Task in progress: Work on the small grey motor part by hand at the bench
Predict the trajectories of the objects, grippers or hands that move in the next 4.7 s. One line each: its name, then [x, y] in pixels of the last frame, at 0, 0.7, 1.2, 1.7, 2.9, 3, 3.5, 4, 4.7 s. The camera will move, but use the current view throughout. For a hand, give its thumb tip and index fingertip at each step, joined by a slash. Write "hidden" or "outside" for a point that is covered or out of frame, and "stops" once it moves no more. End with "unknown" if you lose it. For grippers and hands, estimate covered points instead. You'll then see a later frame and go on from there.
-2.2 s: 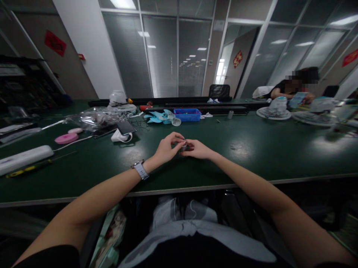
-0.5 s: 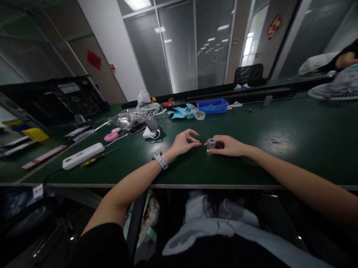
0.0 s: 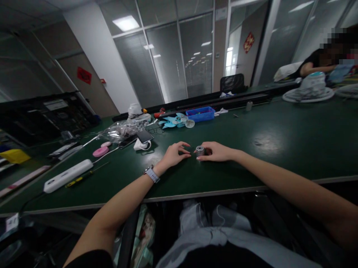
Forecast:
left hand: [190, 156]/[190, 147] [198, 147]/[196, 141] [197, 149]/[200, 143] [197, 150]/[198, 142] [192, 155]/[191, 148] [193, 154]/[191, 148] [198, 148]/[195, 145] [199, 148]/[198, 146] [199, 150]/[199, 148]

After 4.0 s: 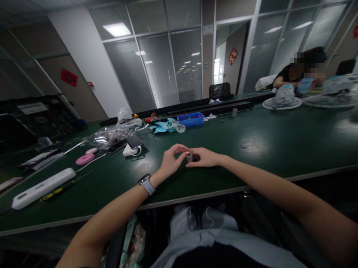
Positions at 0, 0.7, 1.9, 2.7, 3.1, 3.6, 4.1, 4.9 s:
left hand: [189, 153]/[188, 150] [189, 154]/[189, 152] [194, 164]/[190, 150] [194, 165]/[191, 153] [194, 165]/[192, 154] [194, 165]/[192, 154] [194, 165]/[192, 151] [189, 161]/[186, 147]
right hand: [187, 167]/[188, 161] [187, 168]/[191, 161] [195, 164]/[194, 162] [188, 153]/[187, 152] [189, 153]/[191, 154] [189, 155]/[189, 154] [188, 155]/[187, 154] [194, 161]/[190, 155]

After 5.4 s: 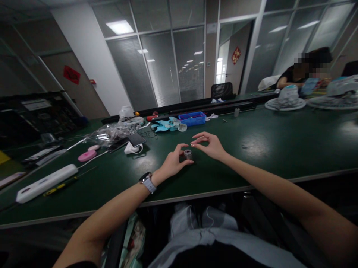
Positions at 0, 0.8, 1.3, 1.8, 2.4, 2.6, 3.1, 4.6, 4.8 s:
right hand: [192, 146]/[193, 138] [190, 150]/[190, 144] [188, 151]/[188, 147] [191, 148]/[186, 145] [190, 152]/[188, 147] [190, 152]/[188, 146] [189, 149]/[189, 143] [192, 149]/[190, 149] [191, 148]/[188, 147]

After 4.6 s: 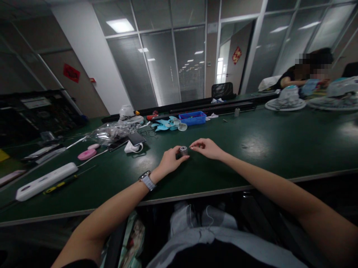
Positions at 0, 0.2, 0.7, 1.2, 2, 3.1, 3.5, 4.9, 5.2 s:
small grey cylindrical motor part: [183, 151] [186, 152] [189, 155] [189, 154] [186, 152] [187, 153] [190, 156] stops
left hand: [188, 157]/[186, 150] [192, 160]/[189, 151] [194, 161]/[190, 155] [193, 161]/[191, 155] [190, 159]/[189, 152] [191, 159]/[190, 152] [195, 163]/[192, 155] stops

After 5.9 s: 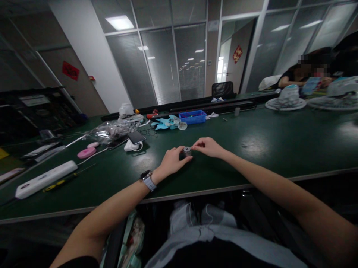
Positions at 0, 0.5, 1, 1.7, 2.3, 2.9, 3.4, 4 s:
right hand: [191, 148]/[192, 149] [192, 155]/[194, 155] [194, 159]/[193, 155] [190, 148]/[186, 148] [189, 150]/[188, 149] stops

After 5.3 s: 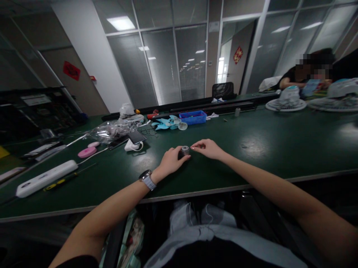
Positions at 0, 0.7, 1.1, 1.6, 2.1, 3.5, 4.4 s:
right hand: [192, 149]/[191, 148] [193, 153]/[192, 153] [190, 149]/[187, 149] [190, 149]/[188, 148] [189, 149]/[187, 149] [189, 149]/[188, 150] [191, 157]/[189, 152]

